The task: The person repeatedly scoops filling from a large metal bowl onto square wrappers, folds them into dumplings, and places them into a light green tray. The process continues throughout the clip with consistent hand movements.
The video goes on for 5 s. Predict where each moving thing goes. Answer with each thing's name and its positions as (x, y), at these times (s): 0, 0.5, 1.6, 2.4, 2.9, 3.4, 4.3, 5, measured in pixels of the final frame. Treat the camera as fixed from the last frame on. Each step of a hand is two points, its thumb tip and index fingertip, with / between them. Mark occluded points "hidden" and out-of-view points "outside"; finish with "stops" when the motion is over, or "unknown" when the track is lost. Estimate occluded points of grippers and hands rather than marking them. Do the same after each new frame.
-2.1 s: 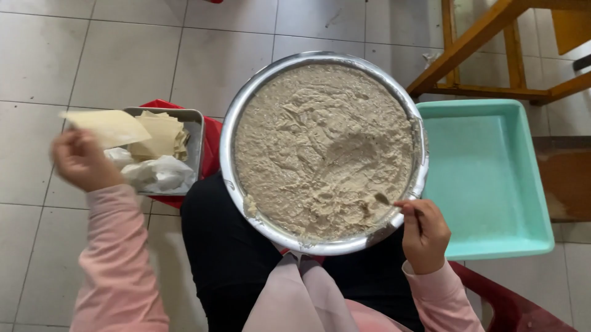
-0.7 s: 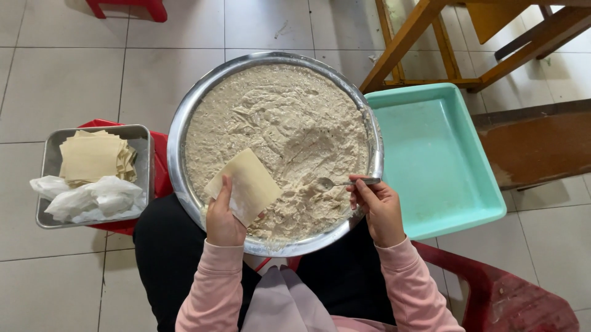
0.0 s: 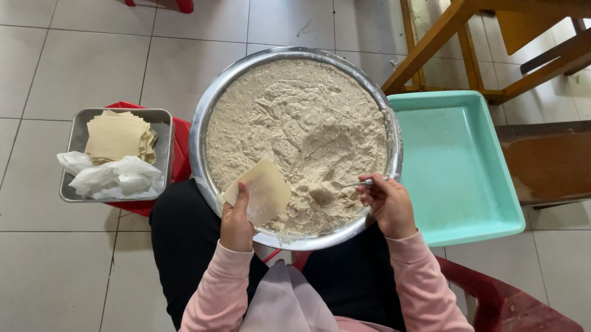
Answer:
small metal spoon: (354, 184) (337, 192) (327, 210) hidden hidden hidden (339, 212) (339, 212)
square dumpling wrapper: (259, 192) (255, 195) (300, 219) (305, 215) (315, 184) (320, 203) (373, 213) (420, 218)
left hand: (241, 185)/(250, 179) (236, 184)/(248, 181) (275, 190)/(303, 196) (284, 195)/(315, 193) (314, 214)/(300, 182) (315, 220)/(315, 201) (314, 219)/(320, 197) (226, 173)/(231, 165)
right hand: (375, 177)/(362, 177) (354, 180)/(342, 183) (361, 202)/(352, 208) (319, 223)/(317, 221) (324, 203)/(337, 195) (324, 212)/(340, 203) (371, 222)/(360, 210) (421, 230)/(416, 233)

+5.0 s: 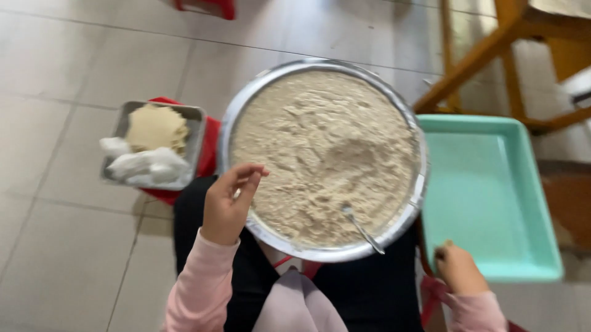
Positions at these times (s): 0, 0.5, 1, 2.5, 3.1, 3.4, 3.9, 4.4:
small metal spoon: (362, 229) (358, 217) (358, 208) (376, 194) (372, 198) (392, 192) (356, 201) (380, 224)
square dumpling wrapper: (446, 247) (457, 257) stops
square dumpling wrapper: (154, 128) (154, 128) (179, 123) (305, 157) (313, 180) (314, 186) (339, 210) (322, 194)
left hand: (257, 175)/(262, 169) (191, 140)/(171, 127) (201, 146)/(188, 146) (282, 162)/(291, 157) (292, 167)/(300, 167) (292, 168)/(303, 169) (319, 184)/(339, 192) (303, 176)/(321, 174)
right hand: (445, 261)/(439, 263) (376, 242)/(386, 219) (375, 236)/(373, 224) (392, 189)/(379, 193) (385, 188)/(373, 195) (427, 184)/(414, 188) (395, 191)/(382, 196) (400, 216)/(393, 214)

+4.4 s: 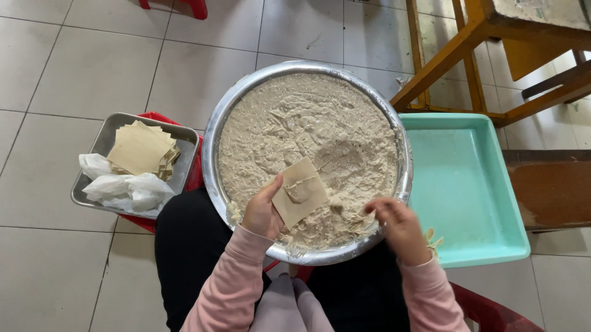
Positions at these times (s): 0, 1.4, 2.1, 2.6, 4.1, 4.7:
small metal spoon: (357, 216) (357, 216) (357, 216) (357, 216) (347, 206) (343, 167)
square dumpling wrapper: (298, 192) (343, 200) (359, 211) (455, 202) (429, 219) (429, 219)
square dumpling wrapper: (140, 148) (140, 148) (140, 148) (140, 148) (140, 138) (223, 133)
left hand: (278, 175)/(296, 172) (325, 208)/(327, 200) (332, 219)/(334, 210) (312, 205)/(324, 192) (151, 142)/(151, 144) (174, 120)/(198, 114)
right hand: (375, 208)/(368, 207) (340, 226)/(363, 193) (349, 224)/(337, 208) (437, 202)/(440, 198) (359, 223)/(357, 208) (356, 172)/(348, 173)

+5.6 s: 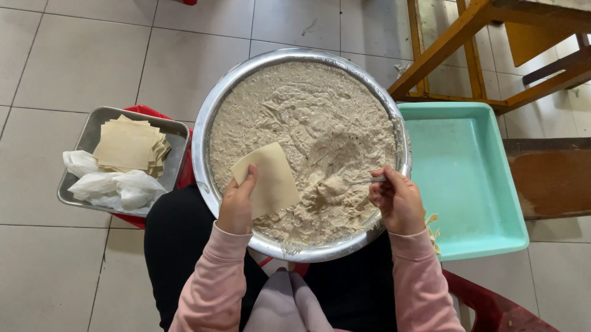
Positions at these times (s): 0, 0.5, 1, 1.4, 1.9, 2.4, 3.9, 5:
small metal spoon: (356, 182) (325, 197) (355, 210) (355, 210) (355, 210) (355, 210) (355, 210) (329, 193)
square dumpling wrapper: (267, 180) (304, 203) (282, 185) (306, 197) (343, 193) (336, 195) (417, 199) (416, 204)
left hand: (251, 167)/(259, 168) (273, 179)/(303, 186) (256, 168)/(281, 162) (280, 174)/(313, 175) (292, 181)/(325, 183) (336, 212)/(330, 196) (249, 191)/(266, 180) (136, 141)/(140, 147)
right hand: (388, 168)/(374, 173) (365, 183)/(352, 190) (383, 192)/(368, 199) (325, 226)/(341, 203) (354, 194)/(368, 173) (342, 203)/(362, 186) (411, 205)/(409, 205) (353, 199)/(347, 191)

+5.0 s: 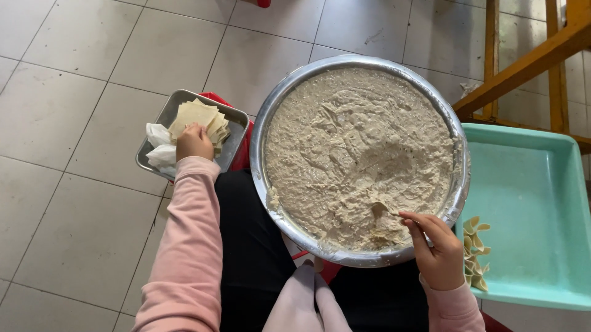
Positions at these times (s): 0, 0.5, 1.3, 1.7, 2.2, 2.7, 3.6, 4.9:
small metal spoon: (391, 213) (422, 218) (420, 206) (426, 216) (387, 227) (431, 239) hidden hidden
square dumpling wrapper: (194, 120) (185, 115) (325, 188) (325, 189) (357, 229) (355, 223) (372, 228) (391, 241)
left hand: (203, 127)/(205, 133) (169, 122)/(173, 122) (309, 181)/(320, 167) (314, 183)/(321, 180) (333, 197)/(361, 212) (332, 200)/(356, 210) (349, 198)/(379, 195) (385, 242)/(388, 233)
right hand: (408, 223)/(403, 213) (430, 209)/(429, 205) (444, 213)/(431, 210) (469, 217)/(453, 215) (438, 221)/(426, 227) (486, 238)/(463, 244) (380, 249)/(381, 244) (398, 244)/(427, 237)

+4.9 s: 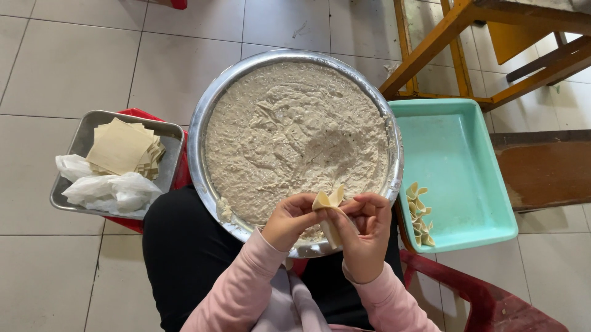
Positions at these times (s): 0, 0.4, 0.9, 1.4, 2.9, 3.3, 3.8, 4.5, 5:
small metal spoon: hidden hidden hidden (350, 210) (326, 190) (361, 155) (347, 182) (356, 180) (335, 196)
square dumpling wrapper: (329, 212) (319, 216) (337, 220) (439, 165) (409, 176) stops
square dumpling wrapper: (120, 147) (120, 147) (120, 147) (120, 147) (120, 137) (144, 106) (275, 174) (278, 182) (309, 209)
left hand: (326, 214)/(328, 206) (309, 210)/(311, 205) (317, 214)/(331, 206) (318, 219)/(324, 203) (135, 145)/(136, 141) (129, 131)/(129, 134) (252, 176)/(260, 160) (253, 173)/(268, 173) (273, 183)/(310, 197)
right hand: (334, 212)/(356, 200) (321, 238)/(349, 206) (342, 229)/(323, 224) (421, 168)/(430, 160) (345, 206)/(338, 194) (383, 160)/(371, 162) (378, 171)/(363, 174) (387, 172)/(372, 175) (375, 184)/(357, 188)

